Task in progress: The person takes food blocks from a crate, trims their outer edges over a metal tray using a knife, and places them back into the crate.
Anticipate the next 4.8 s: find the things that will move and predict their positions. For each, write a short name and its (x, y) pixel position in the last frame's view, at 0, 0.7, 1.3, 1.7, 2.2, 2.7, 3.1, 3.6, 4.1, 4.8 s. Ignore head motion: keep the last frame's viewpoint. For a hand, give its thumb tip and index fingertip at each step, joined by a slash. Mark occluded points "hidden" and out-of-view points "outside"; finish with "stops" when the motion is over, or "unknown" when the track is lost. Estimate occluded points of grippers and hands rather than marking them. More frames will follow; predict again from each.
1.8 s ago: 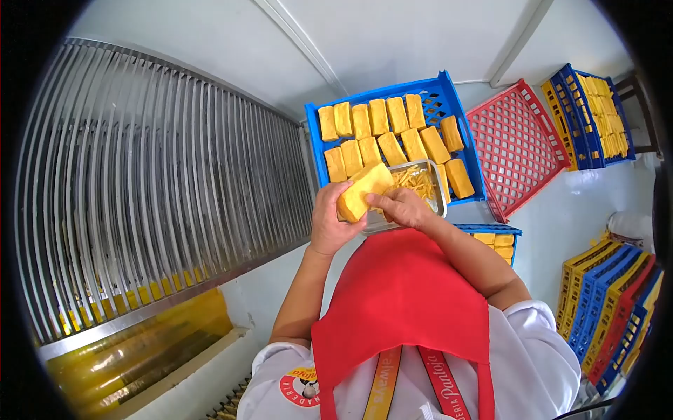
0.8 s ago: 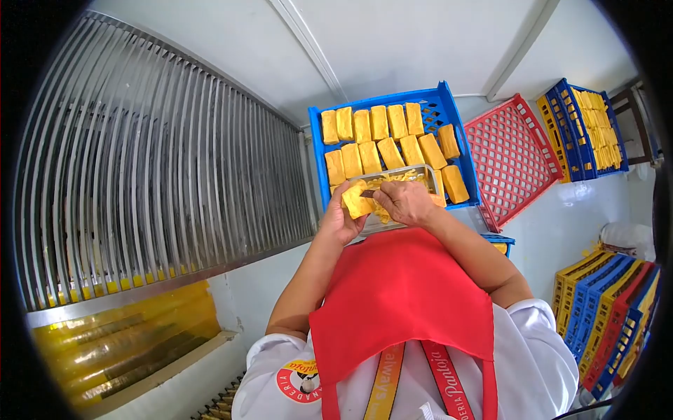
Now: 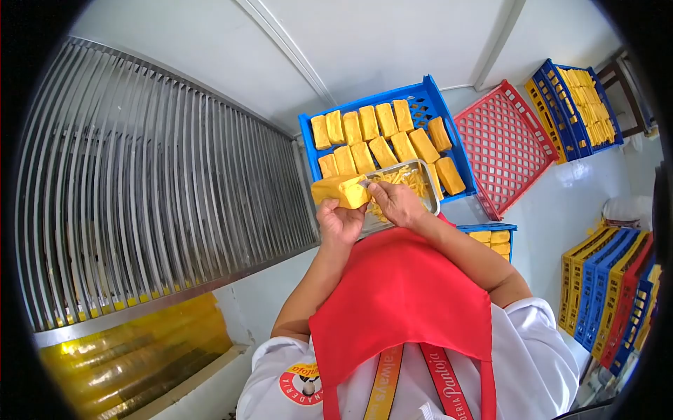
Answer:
orange-handled knife: (367, 184) (379, 191) (360, 189) (364, 192) (365, 189) (370, 190) (371, 192) (374, 187) (378, 185) (438, 204)
yellow food block: (341, 191) (327, 189) (348, 197) (351, 198) (350, 195) (348, 191) (353, 189) (340, 194) (344, 195) (359, 208)
left hand: (333, 195)/(343, 178) (337, 204)/(332, 182) (344, 205)/(337, 188) (347, 202)/(339, 185) (348, 199)/(339, 183) (348, 198)/(338, 180) (357, 199)/(336, 180) (337, 202)/(337, 186) (343, 200)/(344, 184) (365, 203)/(358, 193)
right hand: (367, 190)/(377, 198) (369, 194)/(386, 209) (364, 191)/(376, 195) (361, 195)/(376, 200) (367, 191)/(382, 195) (365, 190)/(381, 212) (354, 206)/(378, 206) (354, 207)/(382, 199) (358, 202)/(384, 198) (418, 202)/(422, 193)

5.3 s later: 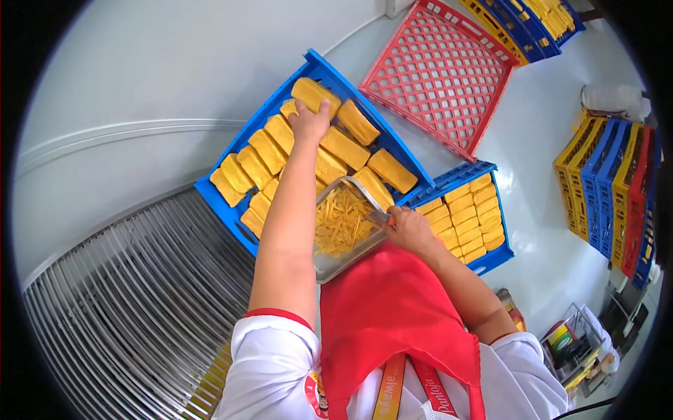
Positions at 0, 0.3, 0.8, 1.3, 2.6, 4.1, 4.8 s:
orange-handled knife: (387, 219) (400, 223) (409, 258) (449, 316) (460, 292) (578, 360) (585, 349)
metal tray of trimmings: (341, 226) (333, 228) (342, 239) (411, 259) (414, 225) stops
blue crate of food blocks: (464, 218) (464, 218) (464, 218) (464, 218) (466, 229) (472, 349) (469, 342)
left hand: (328, 105)/(298, 103) (324, 178)/(297, 164) (308, 248)/(291, 239) (411, 264)/(413, 250) (442, 200)/(439, 189) (372, 415)/(368, 412) (385, 418)/(379, 415)
right hand: (386, 225)/(393, 219) (381, 218)/(385, 211) (405, 264)/(408, 260) (446, 310)/(446, 309) (463, 282)/(465, 284) (569, 366)/(574, 359) (577, 356)/(584, 345)

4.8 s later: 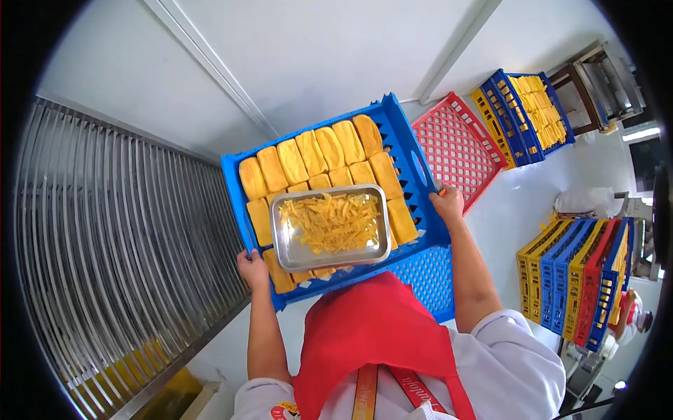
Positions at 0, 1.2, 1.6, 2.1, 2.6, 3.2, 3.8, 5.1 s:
orange-handled knife: (441, 191) (444, 264) (463, 270) (467, 274) (412, 235) (418, 279) (339, 262) (343, 255)
metal tray of trimmings: (330, 227) (330, 227) (330, 227) (330, 227) (344, 222) (337, 257) stops
yellow food block: (402, 220) (408, 226) (403, 217) (403, 217) (401, 215) (372, 254) (321, 263) (323, 247)
rounded yellow food block: (368, 134) (368, 134) (376, 132) (387, 131) stops
left hand: (253, 249)/(249, 250) (412, 228)/(411, 212) (380, 145)/(372, 137) (387, 133)/(377, 127) (335, 268)/(336, 247) (360, 280)/(366, 253) (319, 282)/(309, 261) (321, 271)/(311, 243)
right hand: (433, 195)/(440, 193) (432, 264)/(438, 264) (453, 260)/(455, 261) (458, 264)/(459, 264) (409, 240)/(420, 226) (388, 252)/(390, 260) (342, 266)/(358, 264) (325, 281)/(352, 253)

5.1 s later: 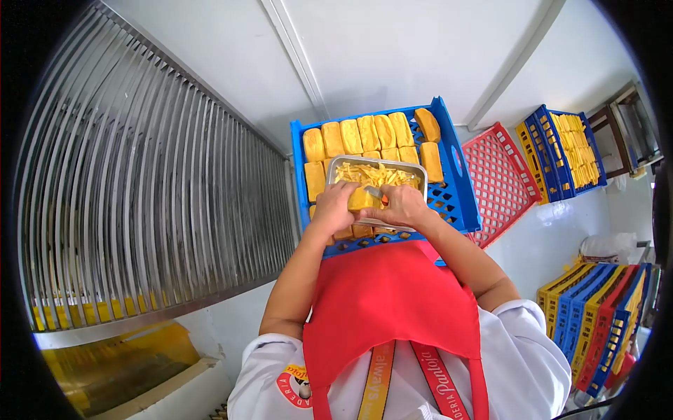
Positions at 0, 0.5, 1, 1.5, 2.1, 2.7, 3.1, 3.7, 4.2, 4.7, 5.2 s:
orange-handled knife: (383, 197) (381, 193) (395, 203) (380, 193) (362, 198) (392, 204) (375, 188) (369, 204) (370, 190) (392, 195) (383, 186)
yellow food block: (364, 198) (356, 192) (359, 197) (349, 189) (355, 189) (354, 202) (358, 206) (354, 191) (355, 198) (354, 200) (349, 197)
left hand: (358, 215)/(356, 186) (360, 207)/(348, 181) (361, 207)/(353, 183) (348, 201)/(338, 179) (355, 201)/(339, 180) (356, 195)/(349, 180) (361, 198)/(345, 182) (353, 180)/(353, 175) (343, 186)/(359, 186) (343, 187)/(360, 188) (334, 185)/(350, 183)
right hand: (362, 214)/(390, 202) (382, 193)/(393, 203) (373, 203)/(386, 207) (365, 196)/(383, 203) (354, 203)/(373, 214) (377, 183)/(379, 196) (377, 188)/(382, 197) (368, 202)/(377, 213) (371, 188)/(376, 196) (369, 191)/(380, 196) (376, 184)/(387, 194)

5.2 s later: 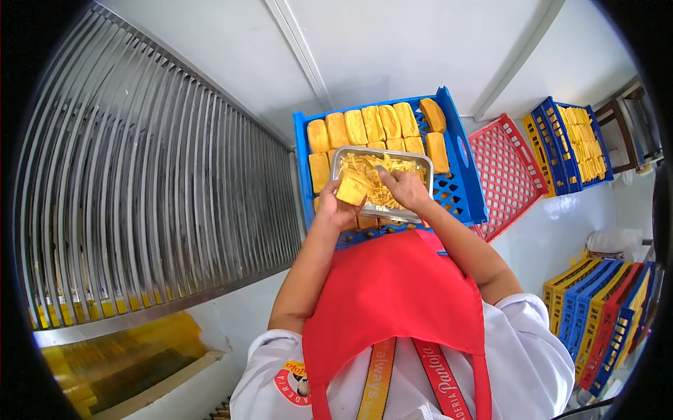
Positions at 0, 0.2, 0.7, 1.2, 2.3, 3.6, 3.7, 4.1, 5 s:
orange-handled knife: (387, 176) (386, 181) (387, 182) (391, 193) (397, 184) (463, 224) (466, 221) (456, 223) (476, 229)
metal tray of trimmings: (382, 182) (382, 182) (382, 182) (382, 182) (382, 182) (377, 162) stops
yellow food block: (353, 188) (353, 189) (358, 192) (358, 186) (352, 186) (444, 202) (445, 202) (447, 197) (465, 199)
yellow food block: hidden hidden hidden hidden hidden (424, 201) (424, 201) (425, 198) (397, 198)
left hand: (338, 176)/(354, 174) (341, 173)/(357, 177) (353, 172)/(366, 180) (352, 169)/(364, 178) (342, 172)/(345, 174) (337, 190)/(335, 186) (337, 188)/(335, 188) (432, 211)/(426, 199) (403, 195)/(392, 179)
right hand: (380, 175)/(392, 185) (372, 202)/(392, 186) (370, 213)/(388, 184) (370, 203)/(389, 195) (377, 199)/(396, 184) (451, 213)/(458, 208) (454, 213)/(463, 206) (447, 223)/(452, 204) (466, 218)/(470, 213)

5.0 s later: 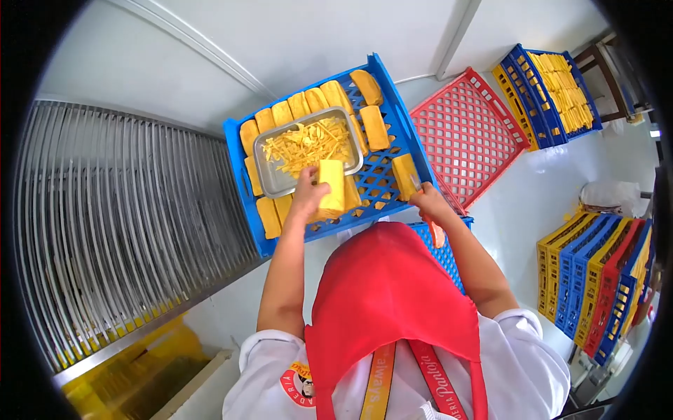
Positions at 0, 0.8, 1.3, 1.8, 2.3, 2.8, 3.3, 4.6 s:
orange-handled knife: (426, 208) (311, 173) (300, 175) (307, 162) (312, 164) (312, 148) (300, 165) (333, 153)
yellow food block: (330, 188) (293, 186) (289, 179) (293, 167) (298, 166) (273, 165) (289, 169) (276, 170)
left hand: (328, 187)/(318, 170) (276, 172)/(289, 175) (274, 164)/(286, 172) (276, 153)/(283, 163) (280, 151)/(286, 160) (276, 177)/(262, 156) (282, 177)/(273, 160) (278, 182)/(262, 165)
right hand: (411, 198)/(418, 190) (304, 201)/(322, 174) (288, 199)/(312, 178) (295, 162)/(319, 164) (292, 171)/(319, 170) (301, 152)/(323, 152) (285, 192)/(310, 166) (307, 173)/(320, 139)

